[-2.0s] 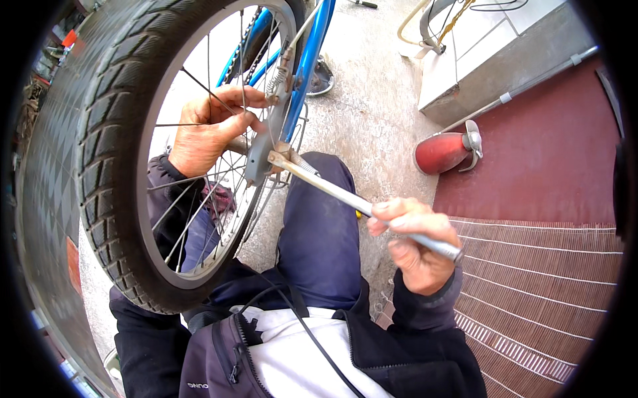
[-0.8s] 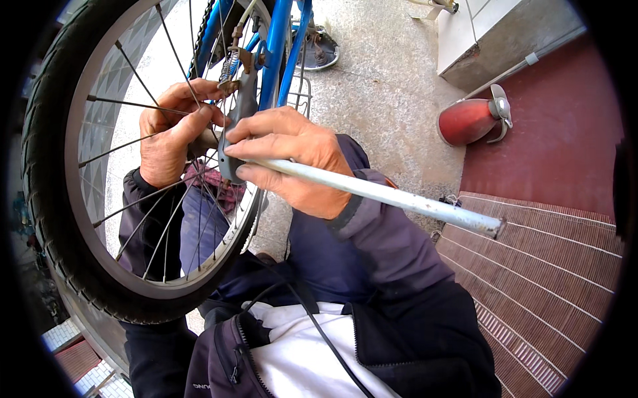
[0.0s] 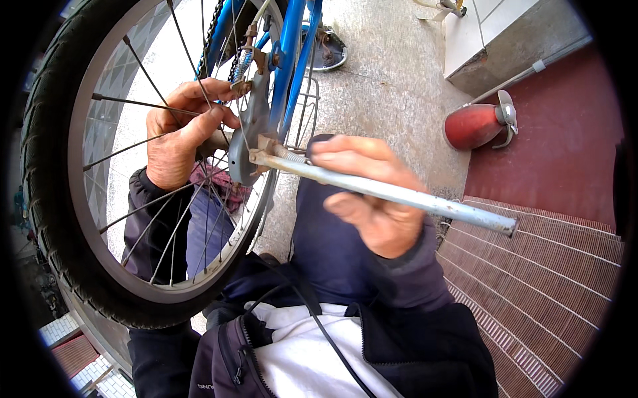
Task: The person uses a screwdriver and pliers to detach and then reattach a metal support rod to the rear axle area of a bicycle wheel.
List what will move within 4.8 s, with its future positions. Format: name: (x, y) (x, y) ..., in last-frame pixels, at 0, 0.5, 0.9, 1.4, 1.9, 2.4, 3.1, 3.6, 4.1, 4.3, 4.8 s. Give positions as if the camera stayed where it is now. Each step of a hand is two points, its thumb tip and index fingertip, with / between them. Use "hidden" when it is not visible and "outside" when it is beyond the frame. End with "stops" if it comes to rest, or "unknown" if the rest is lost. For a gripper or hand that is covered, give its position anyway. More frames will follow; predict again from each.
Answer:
silver metal kickstand rod: (379, 190) (386, 107) (314, 67) (344, 51) (361, 70) (384, 179) (402, 149) (440, 114) (414, 101) (415, 157) (377, 208)
left hand: (218, 113)/(227, 88) (219, 112)/(228, 89) (219, 111)/(229, 88) (226, 111)/(236, 91) (222, 110)/(234, 89) (219, 113)/(232, 93) (215, 109)/(227, 87) (204, 102)/(213, 78) (203, 107)/(211, 80) (205, 109)/(215, 84) (217, 108)/(228, 87)
right hand: (320, 200)/(326, 158) (307, 145)/(308, 113) (292, 82)/(290, 72) (292, 107)/(293, 81) (351, 72)/(329, 43) (383, 210)/(379, 186) (322, 192)/(324, 165) (357, 192)/(328, 147) (414, 249)/(383, 203) (326, 212)/(314, 174) (313, 245)/(303, 200)

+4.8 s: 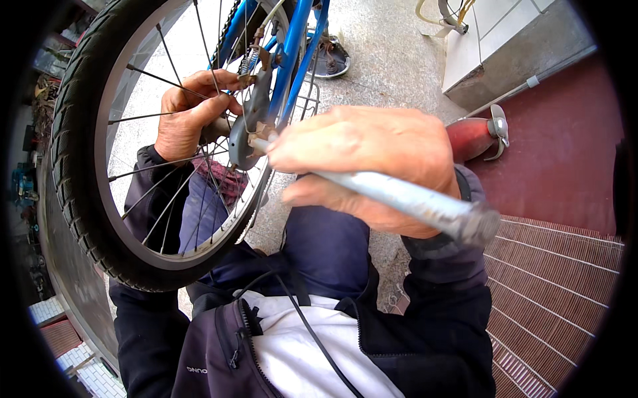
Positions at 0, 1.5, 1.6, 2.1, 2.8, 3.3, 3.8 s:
silver metal kickstand rod: (354, 180) (344, 101) (347, 103) (321, 120) (334, 91) (386, 130) (383, 134)
left hand: (224, 97)/(235, 80) (211, 96)/(225, 74) stops
right hand: (296, 206)/(290, 161) (490, 132)/(440, 88) (489, 132)/(440, 89) (418, 120)/(378, 91) (450, 105)/(411, 88) (469, 130)/(441, 117) (469, 135)/(442, 110)

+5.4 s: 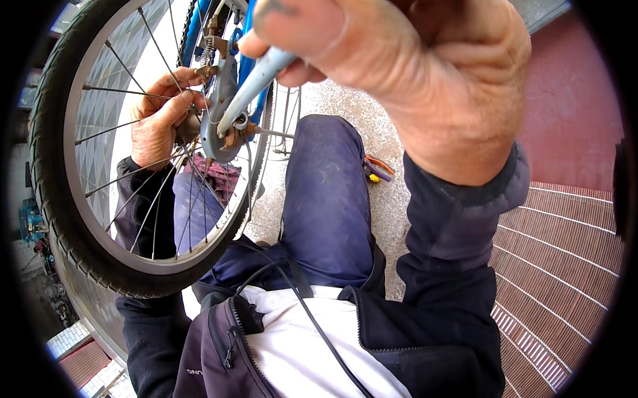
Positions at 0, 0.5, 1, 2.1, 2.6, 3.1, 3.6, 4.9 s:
silver metal kickstand rod: (261, 75) (298, 60) (319, 109) (337, 104) (337, 104) (337, 104) (289, 117) (343, 118)
left hand: (182, 96)/(192, 73) (185, 95)/(196, 71) (191, 94)/(202, 72) (195, 94)/(202, 69) (196, 94)/(203, 69) (199, 92)/(208, 67) (203, 92)/(210, 67) (194, 96)/(200, 71)
right hand: (336, 54)/(312, 36) (374, 39)/(341, 21) (374, 143)/(363, 82) (238, 170)/(244, 128) (249, 171)/(245, 129) (304, 130)/(317, 87) (262, 108)/(262, 138) (333, 122)/(319, 113)

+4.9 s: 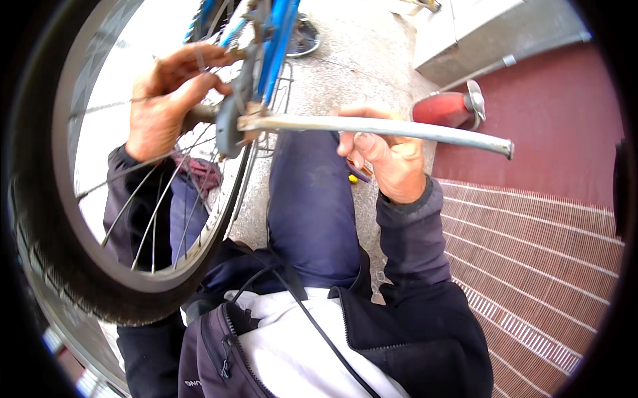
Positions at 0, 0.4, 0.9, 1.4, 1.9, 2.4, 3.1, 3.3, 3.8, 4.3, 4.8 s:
silver metal kickstand rod: (374, 125) (380, 138) stops
yellow and black screwdriver: (353, 178) (353, 178) (346, 171) (377, 163) (435, 102) (438, 99) (432, 97) (434, 97) (439, 88) (440, 77) (439, 67)
left hand: (209, 78)/(220, 51) (191, 76)/(201, 53) (193, 79)/(203, 57) (206, 82)/(217, 45) (207, 87)/(216, 37) (200, 86)/(213, 44) (201, 86)/(209, 47) (202, 86)/(212, 46) (200, 86)/(212, 47) (206, 86)/(220, 44) (208, 85)/(224, 42)
right hand: (361, 128)/(340, 116) (359, 182)/(363, 179) (338, 182)/(339, 173) (368, 179)/(371, 169) (429, 134)/(430, 110) (432, 135)/(425, 109) (427, 135)/(422, 110) (434, 131)/(430, 104) (437, 123)/(444, 90) (452, 78)/(432, 97) (443, 92)/(445, 77)

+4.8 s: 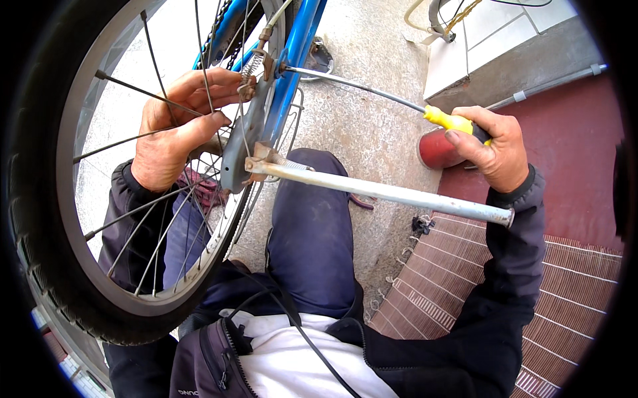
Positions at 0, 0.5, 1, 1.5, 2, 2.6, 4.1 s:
yellow and black screwdriver: (449, 121) (441, 131) (446, 124) (454, 133) (450, 149) (448, 140) (429, 139)
left hand: (215, 119)/(233, 73) (216, 118)/(235, 74) (218, 117)/(236, 71) (221, 122)/(245, 63) (224, 119)/(248, 54) (224, 123)/(230, 71) (166, 111)/(173, 89)
right hand: (450, 138)/(454, 120) (444, 142)/(434, 144) (442, 133)/(448, 107) (465, 122)/(457, 139) (467, 146)/(442, 156) (440, 156)/(450, 133) (452, 145)/(438, 130)

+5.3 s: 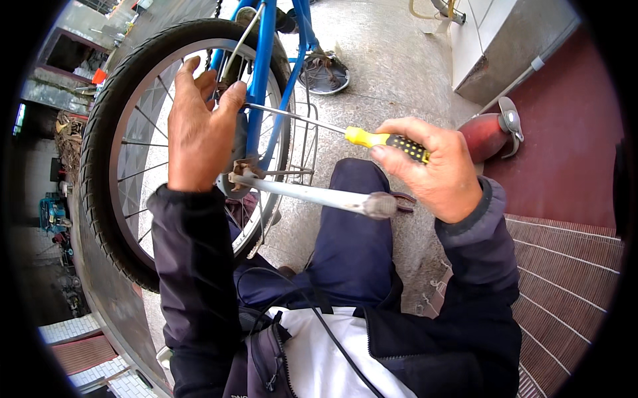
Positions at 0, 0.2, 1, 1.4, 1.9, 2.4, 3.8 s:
yellow and black screwdriver: (373, 140) (374, 137) (381, 124) (385, 122) (385, 135) (394, 128) (397, 109)
left hand: (239, 86)/(197, 62) (240, 81)/(216, 71) (241, 85)/(232, 84) (242, 86)/(233, 85) (245, 83)/(239, 83) stops
right hand: (379, 151)/(383, 135) (381, 150)/(381, 134) (398, 131)/(393, 130) (406, 142)/(401, 106) (396, 135)/(395, 138) (411, 126)/(400, 135) (430, 98)/(419, 105)

